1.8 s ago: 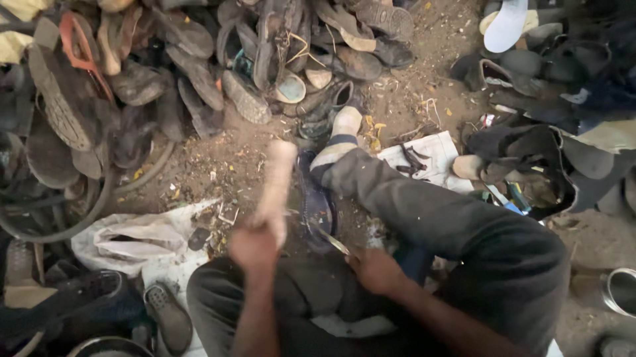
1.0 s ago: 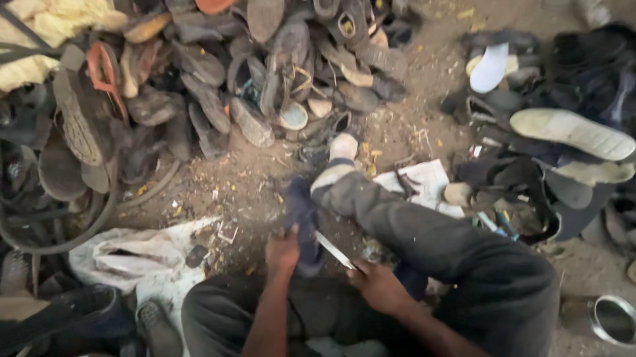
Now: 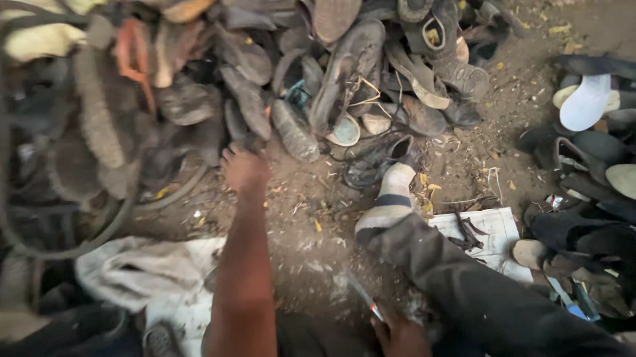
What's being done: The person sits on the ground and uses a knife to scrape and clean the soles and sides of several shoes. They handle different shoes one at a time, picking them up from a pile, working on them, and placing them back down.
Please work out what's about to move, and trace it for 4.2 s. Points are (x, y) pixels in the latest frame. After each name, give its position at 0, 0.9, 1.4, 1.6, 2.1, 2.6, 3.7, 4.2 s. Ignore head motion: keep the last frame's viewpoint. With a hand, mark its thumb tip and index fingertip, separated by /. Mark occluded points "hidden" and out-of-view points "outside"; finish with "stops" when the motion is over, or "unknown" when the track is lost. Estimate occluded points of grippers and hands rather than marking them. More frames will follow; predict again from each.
knife: (366, 297) (379, 303) (381, 317) (391, 304) (389, 303) (395, 312) (370, 270) (368, 275)
small dark shoe: (241, 129) (335, 264) (356, 251) (355, 258) (358, 250) (344, 255) (354, 263) (350, 261)
left hand: (262, 149)/(234, 146) (333, 275)/(322, 248) (348, 264)/(345, 248) (353, 264)/(349, 252) (351, 256)/(350, 249) (333, 231)/(319, 232) (346, 274)/(345, 263) (345, 270)/(345, 260)
right hand: (374, 321)/(376, 298) (384, 336)/(389, 318) (390, 355)/(395, 331) (400, 340)/(402, 323) (403, 333)/(409, 331) (398, 328)/(401, 314) (377, 290)/(378, 272) (385, 303)/(384, 292)

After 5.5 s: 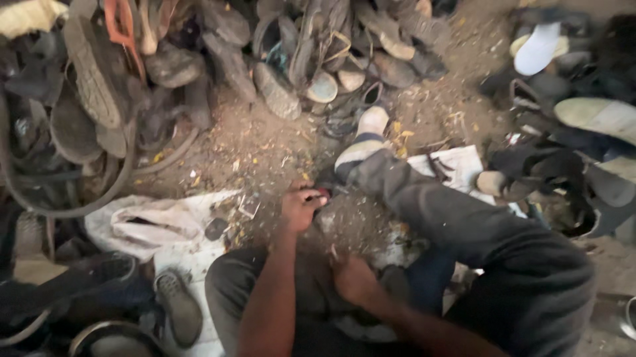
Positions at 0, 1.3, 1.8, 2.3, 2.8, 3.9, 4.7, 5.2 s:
knife: (332, 250) (365, 234) (368, 241) (354, 237) (358, 228) (366, 212) (343, 245) (357, 229)
small dark shoe: (322, 191) (352, 192) (358, 198) (358, 195) (364, 190) (351, 180) (325, 190) (328, 187)
red insole: hidden hidden hidden hidden hidden (362, 194) (343, 196) hidden
left hand: (324, 200)/(319, 192) (357, 201)/(355, 197) (355, 201)/(355, 196) (359, 197)/(358, 190) (372, 210)/(365, 207) (346, 193)/(336, 197) (323, 195)/(322, 203) (345, 192)/(336, 192)
right hand: (331, 264)/(333, 255) (363, 243)/(365, 237) (368, 251)/(367, 241) (352, 244)/(350, 236) (353, 248)/(352, 250) (370, 225)/(372, 222) (344, 245)/(344, 234) (361, 250)/(363, 248)

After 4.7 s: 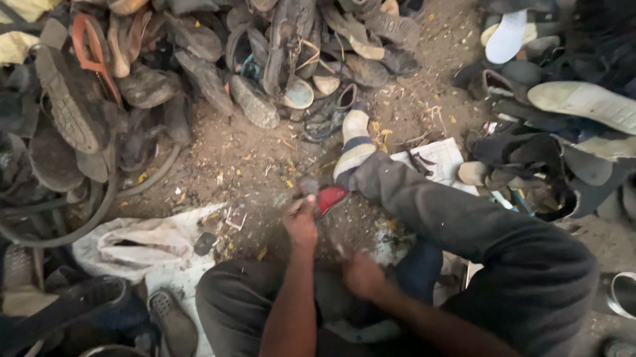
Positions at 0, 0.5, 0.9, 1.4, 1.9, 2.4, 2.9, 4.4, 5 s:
knife: (337, 246) (350, 229) (346, 220) (350, 231) (350, 257) (339, 208) (347, 229) (353, 242) (360, 198)
small dark shoe: (314, 193) (317, 190) (326, 189) (328, 185) (334, 194) (298, 199) (303, 203) hidden (322, 203)
red insole: (332, 197) hidden hidden hidden (351, 203) (334, 207) (341, 206) (381, 100) hidden
left hand: (313, 198)/(312, 206) (334, 193)/(325, 194) (339, 208)/(328, 203) (337, 202)/(336, 200) (333, 201)/(335, 196) (318, 212)/(307, 216) (321, 219)/(312, 215) (403, 187)/(369, 167) (307, 218)/(307, 223)
right hand: (338, 246)/(337, 236) (356, 249)/(358, 247) (350, 231)/(350, 225) (353, 250)/(355, 244) (347, 270)/(352, 256) (347, 229)/(346, 217) (354, 244)/(351, 235) (355, 259)/(354, 246) (369, 225)/(369, 208)

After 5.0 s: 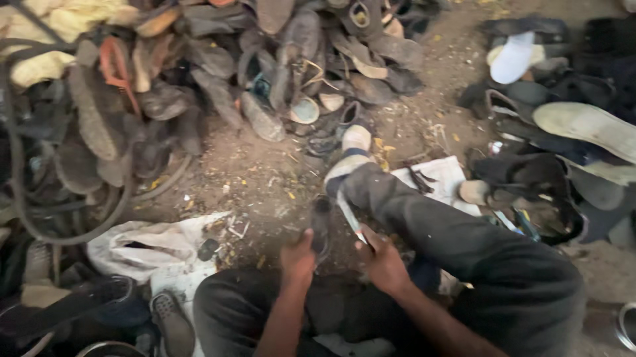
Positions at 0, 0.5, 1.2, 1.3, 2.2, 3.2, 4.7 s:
knife: (352, 220) (335, 256) (338, 227) (335, 226) (327, 235) (324, 236) (312, 250)
worn black leather shoe: (292, 58) (292, 58) (285, 196) (286, 200) (296, 213) (301, 212) (290, 212)
left hand: (304, 239)/(306, 243) (284, 179)/(272, 165) (276, 239)/(268, 232) (282, 235)/(271, 224) (299, 226)/(296, 217) (297, 216)/(291, 220) (294, 214)/(288, 217)
right hand: (359, 247)/(361, 230) (345, 278)/(344, 273) (343, 251)/(345, 238) (342, 251)/(344, 235) (336, 253)/(335, 237) (326, 246)/(327, 242) (316, 270)/(314, 267)

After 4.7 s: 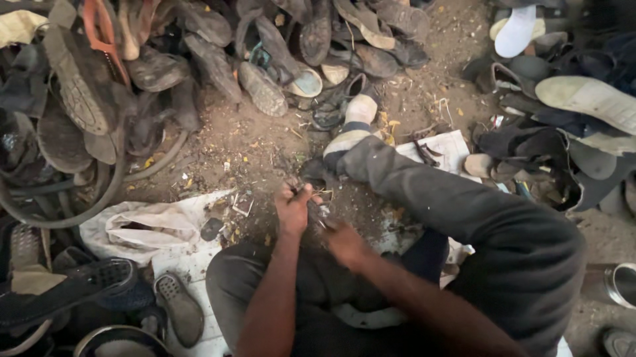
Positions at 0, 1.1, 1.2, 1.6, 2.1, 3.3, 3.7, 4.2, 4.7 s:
knife: (323, 222) (342, 226) (348, 244) (350, 245) hidden (361, 230) (350, 236) (354, 233) (348, 209)
worn black leather shoe: (314, 180) (322, 180) (325, 184) (335, 189) (351, 191) (353, 176) (345, 176) (350, 190) (326, 191)
left hand: (310, 186)/(304, 188) (332, 199)/(322, 207) (333, 199)/(324, 208) (336, 194)/(333, 198) (351, 198)/(348, 186) (366, 195)/(365, 195) (347, 184)/(345, 180) (344, 215)/(345, 207) (335, 195)/(328, 190)
right hand: (328, 241)/(325, 238) (347, 246)/(345, 241) (350, 250)/(347, 242) (351, 258)/(348, 254) (341, 267)/(335, 262) (355, 250)/(356, 246) (342, 242)/(339, 236) (355, 247)/(358, 252) (347, 218)/(348, 212)

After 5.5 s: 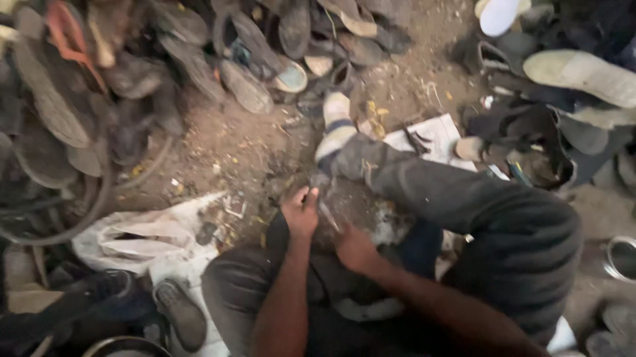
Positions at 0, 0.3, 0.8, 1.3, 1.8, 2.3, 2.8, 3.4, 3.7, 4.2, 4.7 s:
knife: (330, 218) (328, 214) (319, 249) (332, 222) (343, 238) (356, 258) (345, 254) (335, 226) (340, 231) (351, 241) (340, 201)
worn black leather shoe: (306, 188) (308, 182) (297, 185) (302, 186) (322, 186) (340, 198) (329, 197) (323, 200) (308, 211) (247, 233) (305, 185)
left hand: (315, 190)/(308, 193) (310, 189)/(304, 191) (293, 182)/(293, 186) (318, 216)/(313, 217) (337, 206)/(331, 210) (337, 201)/(336, 208) (312, 205)/(309, 211) (301, 221)/(296, 226) (293, 239)/(292, 240) (267, 248)/(255, 246) (319, 212)/(292, 203)
right hand: (334, 231)/(336, 226) (337, 251)/(338, 246) (334, 272)/(331, 264) (338, 243)/(342, 241) (350, 258)/(346, 245) (358, 274)/(359, 265) (353, 282)/(357, 268) (344, 245)/(345, 242) (339, 257)/(341, 254) (360, 266)/(351, 251) (353, 233)/(354, 230)

